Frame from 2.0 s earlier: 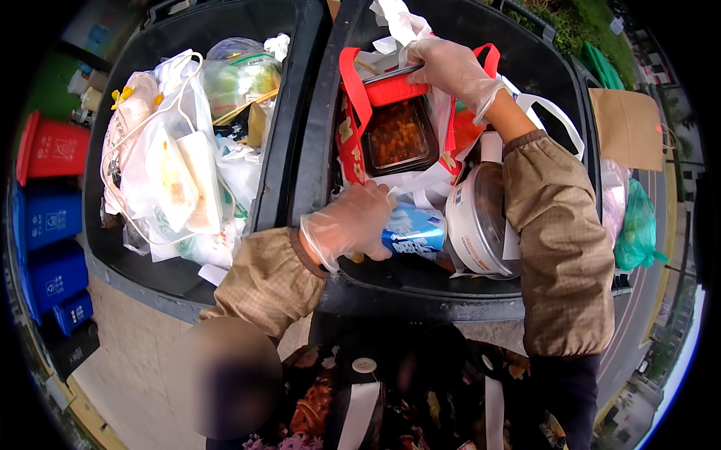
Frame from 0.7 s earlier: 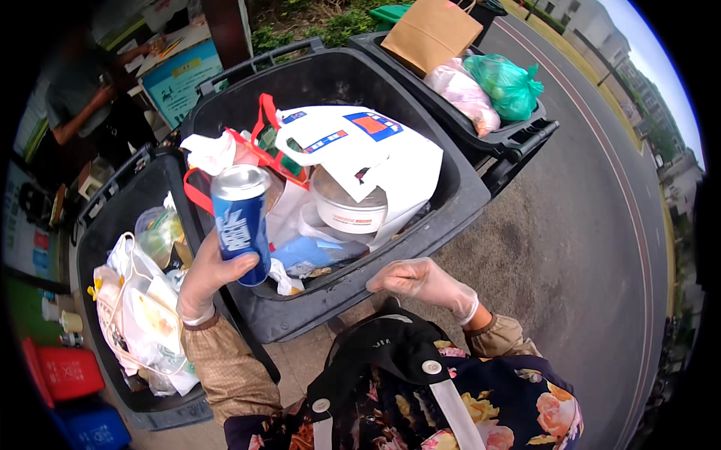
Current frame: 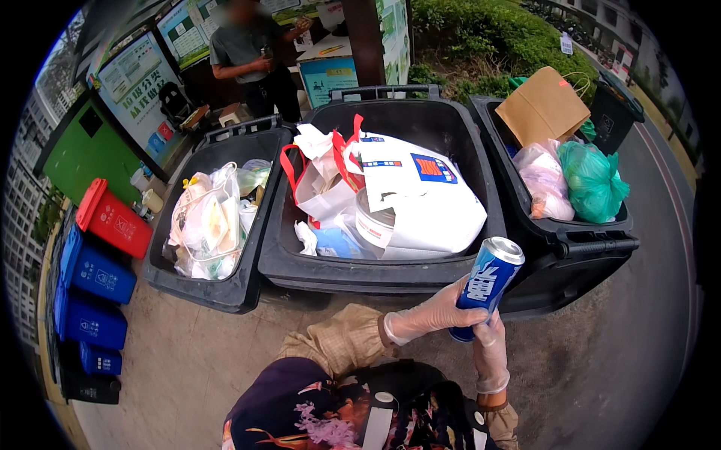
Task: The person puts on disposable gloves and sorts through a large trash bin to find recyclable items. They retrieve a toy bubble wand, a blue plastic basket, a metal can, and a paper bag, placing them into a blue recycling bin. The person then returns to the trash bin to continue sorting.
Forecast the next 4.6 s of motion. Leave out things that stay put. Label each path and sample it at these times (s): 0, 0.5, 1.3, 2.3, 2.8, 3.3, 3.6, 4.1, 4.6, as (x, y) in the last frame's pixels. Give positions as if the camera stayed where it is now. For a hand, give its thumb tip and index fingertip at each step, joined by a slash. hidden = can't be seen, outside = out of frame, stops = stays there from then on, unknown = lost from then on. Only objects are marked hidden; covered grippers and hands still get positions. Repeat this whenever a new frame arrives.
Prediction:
blue drink can: (484, 287) (534, 278) (522, 206) (513, 238) (512, 239) (522, 230) (515, 239) (490, 237) (470, 243)
tied green plastic bag: (593, 182) (593, 182) (593, 178) (599, 148) (591, 139) stops
pink plastic trash bag: (544, 180) (544, 180) (544, 180) (544, 180) (544, 180) (547, 190) (553, 196) (542, 207) (520, 231)
left hand: (485, 315)/(492, 281) (544, 291)/(539, 278) (532, 209)/(514, 199) (524, 235)/(498, 233) (521, 238)/(501, 235) (530, 238)/(520, 230) (522, 246)/(513, 240) (498, 244)/(487, 235) (481, 242)/(458, 238)
right hand: (476, 320)/(478, 292) (530, 300)/(530, 285) (595, 198)/(605, 168) (605, 123)/(605, 118) (584, 204)/(586, 205) (542, 189)/(531, 159) (554, 206)/(548, 196) (547, 244)/(543, 242) (506, 272)/(505, 269)

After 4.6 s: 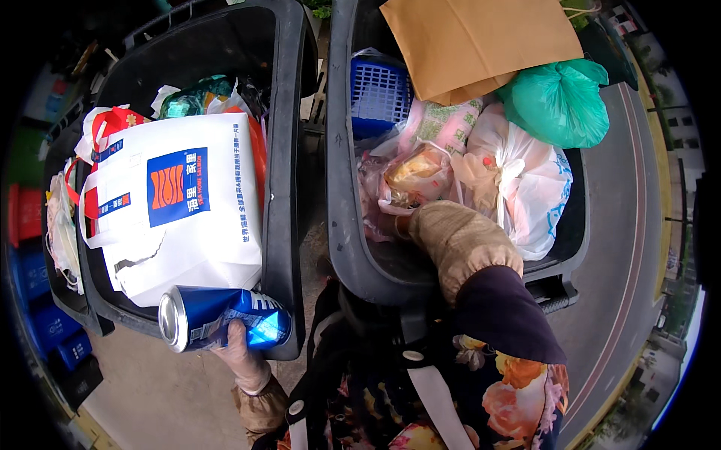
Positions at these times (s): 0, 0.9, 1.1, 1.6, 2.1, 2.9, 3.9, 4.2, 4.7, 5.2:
blue drink can: (223, 318) (229, 291) (235, 291) (230, 287) (224, 294) (224, 284) (237, 379) (378, 418) (433, 378) (328, 430)
pink plastic trash bag: (408, 180) (421, 217) stops
blue plastic basket: (379, 96) (377, 102) (375, 109) (388, 108) (421, 124) (526, 148) (528, 152) (484, 404) (483, 390) (259, 377)
brown paper bag: (479, 45) (479, 45) (479, 45) (479, 45) (479, 45) (479, 45) (479, 45) (479, 45) (479, 45) (461, 7)
left hand: (233, 322)/(214, 300) (241, 300)/(232, 281) (244, 299)/(237, 278) (240, 295)/(235, 275) (236, 300)/(226, 280) (230, 293)/(226, 270) (275, 393)/(204, 326) (339, 417)/(348, 403) (375, 397)/(411, 371) (323, 416)/(284, 421)
right hand: (383, 228)/(384, 222) (365, 76)/(360, 61) (366, 74)/(353, 57) (373, 66)/(370, 64) (419, 74)/(402, 77) (603, 155)/(588, 145) (608, 189)/(616, 165) (504, 324)/(506, 333) (518, 324)/(510, 320) (467, 22)/(459, 29)

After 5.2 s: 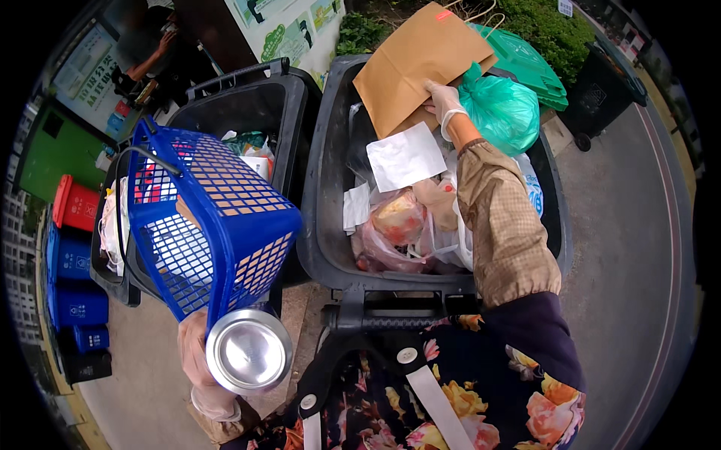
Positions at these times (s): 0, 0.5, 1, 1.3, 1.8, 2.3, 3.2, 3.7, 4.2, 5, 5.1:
blue drink can: (249, 349) (170, 384) (182, 392) (180, 391) (181, 375) (195, 364) (232, 356) (234, 361) (247, 367) (253, 365) (253, 363)
blue plastic basket: (208, 219) (121, 318) (153, 333) (151, 333) (163, 317) (186, 300) (201, 286) (201, 288) (213, 287) (221, 282) (219, 284)
brown paper bag: (419, 65) (348, 121) (358, 191) (347, 181) (402, 190) (411, 162) (378, 203) stops
clear plastic bag with label: hidden (347, 177) (347, 177) (347, 177) (347, 177) (413, 110) (463, 109) (443, 44) (357, 87) stops
silver foil bag: hidden hidden hidden hidden hidden hidden (362, 198) (362, 198) (362, 198) (367, 171) (373, 173)
left hand: (251, 339)/(219, 315) (180, 381)/(159, 378) (195, 389)/(176, 384) (189, 393)/(177, 386) (192, 377)/(176, 368) (209, 370)/(184, 354) (243, 363)/(217, 346) (246, 364)/(219, 348) (265, 370)/(230, 350) stops
right hand: (423, 77)/(425, 85) (354, 223)/(350, 215) (456, 260)/(458, 253) (372, 305)/(373, 299) (425, 196)/(454, 160) (409, 134)/(410, 129) (534, 40)/(518, 35) (468, 30)/(473, 30) (419, 66)/(429, 90) (377, 166)/(360, 134) (385, 167)/(368, 133)

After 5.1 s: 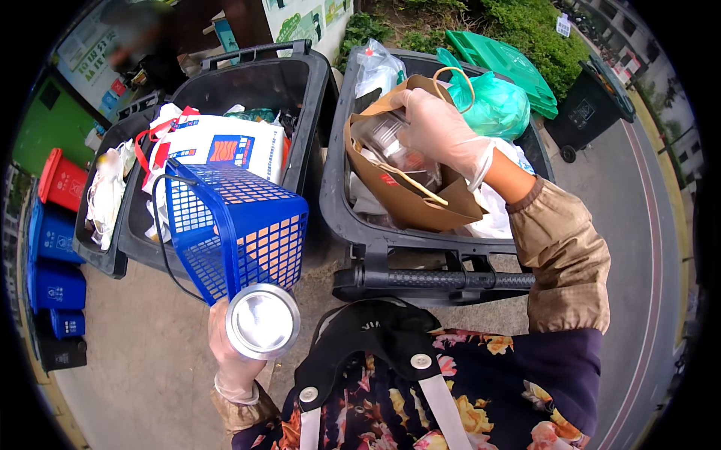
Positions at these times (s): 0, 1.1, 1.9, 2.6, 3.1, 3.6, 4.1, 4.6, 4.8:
blue drink can: (264, 321) (269, 323) (226, 351) (213, 364) (235, 398) (213, 402) outside outside outside
blue plastic basket: (234, 231) (225, 231) (214, 242) (207, 250) (189, 298) (160, 402) outside outside outside
brown paper bag: (408, 160) (408, 160) (408, 160) (386, 191) (451, 164) (239, 130) (69, 305) (148, 391) (153, 409)
silver foil bag: (389, 141) hidden (273, 140) (273, 140) (273, 140) (273, 140) hidden hidden hidden
white paper receipt strip: hidden hidden hidden hidden hidden hidden hidden (127, 342) (136, 361)
left hand: (275, 326)/(238, 302) (280, 324)/(247, 301) (239, 336)/(215, 321) (225, 344)/(197, 330) (248, 378)/(215, 362) (231, 413)/(209, 411) outside outside outside

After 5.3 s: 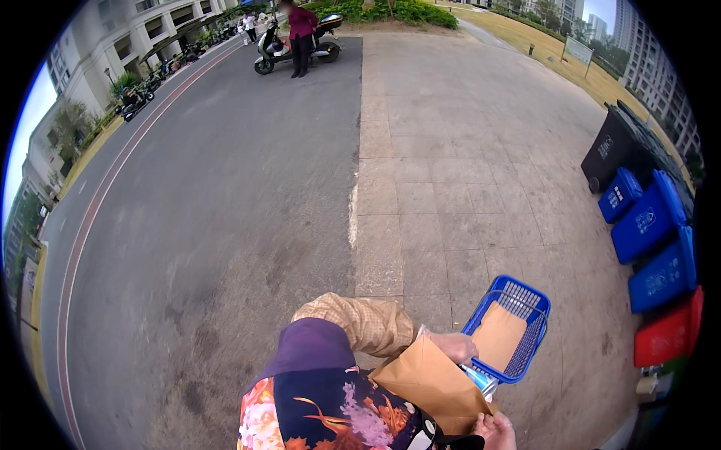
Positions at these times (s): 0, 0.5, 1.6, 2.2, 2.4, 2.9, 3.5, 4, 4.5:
blue drink can: (479, 380) (547, 316) (601, 274) (624, 266) (630, 254) (632, 203) (657, 193) (670, 184) (684, 208)
blue plastic basket: (506, 328) (549, 279) (605, 250) (626, 242) (630, 233) (639, 207) (664, 188) (676, 182) (689, 201)
brown paper bag: (434, 385) (531, 326) (614, 265) (645, 243) (647, 239) (679, 249) (696, 218) (693, 201) hidden
blue recycling bin lid: (669, 197) (669, 197) (669, 197) (669, 197) (669, 197) (669, 197) (669, 197) (684, 182) (689, 183)
left hand: (462, 368)/(468, 362) (530, 316)/(528, 311) (595, 267)/(594, 265) (619, 259)/(619, 258) (625, 247)/(624, 246) (634, 205)/(629, 206) (656, 194)/(657, 192) (667, 180)/(669, 180) (681, 200)/(682, 200)
right hand: (505, 412)/(495, 410) (575, 340)/(567, 334) (610, 285)/(606, 286) (636, 265)/(634, 260) (640, 263)/(639, 258) (675, 281)/(674, 283) (689, 229)/(688, 228) (696, 217)/(695, 215) unknown

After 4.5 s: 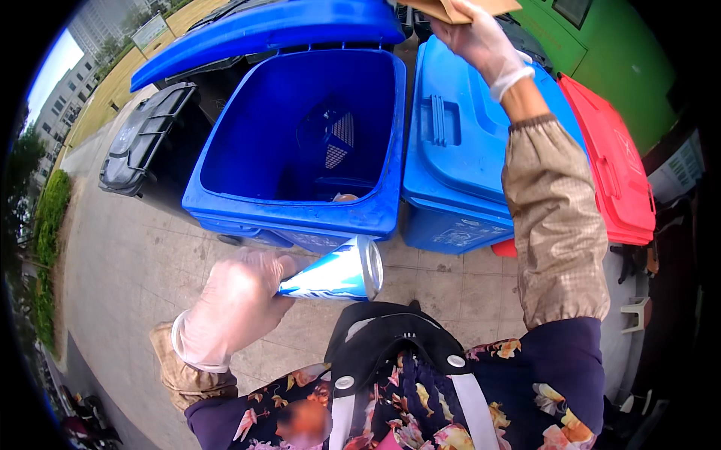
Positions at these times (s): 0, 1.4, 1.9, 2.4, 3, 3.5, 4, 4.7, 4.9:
brown paper bag: (462, 8) (348, 247) (320, 406) (388, 389) (390, 404) (398, 387) (374, 383) (389, 403) (387, 407)
white paper receipt strip: (401, 334) (401, 334) (401, 334) (401, 334) (420, 329) (400, 314) (354, 322) hidden hidden
blue recycling bin lid: (270, 34) (279, 194) stops
left hand: (282, 291)/(291, 267) (350, 340)/(356, 296) (334, 424)/(336, 425) (391, 408)/(397, 411) (394, 420)/(394, 425) (402, 406)/(405, 410) (377, 398)/(368, 394) (409, 427)/(397, 423) (401, 429)/(398, 425)
right hand: outside (399, 307)/(397, 291) (408, 380)/(413, 384) (421, 337)/(423, 337) (415, 346)/(427, 338) (398, 323)/(397, 323) (372, 347)/(373, 340) (372, 389)/(365, 377) (370, 396)/(362, 387)

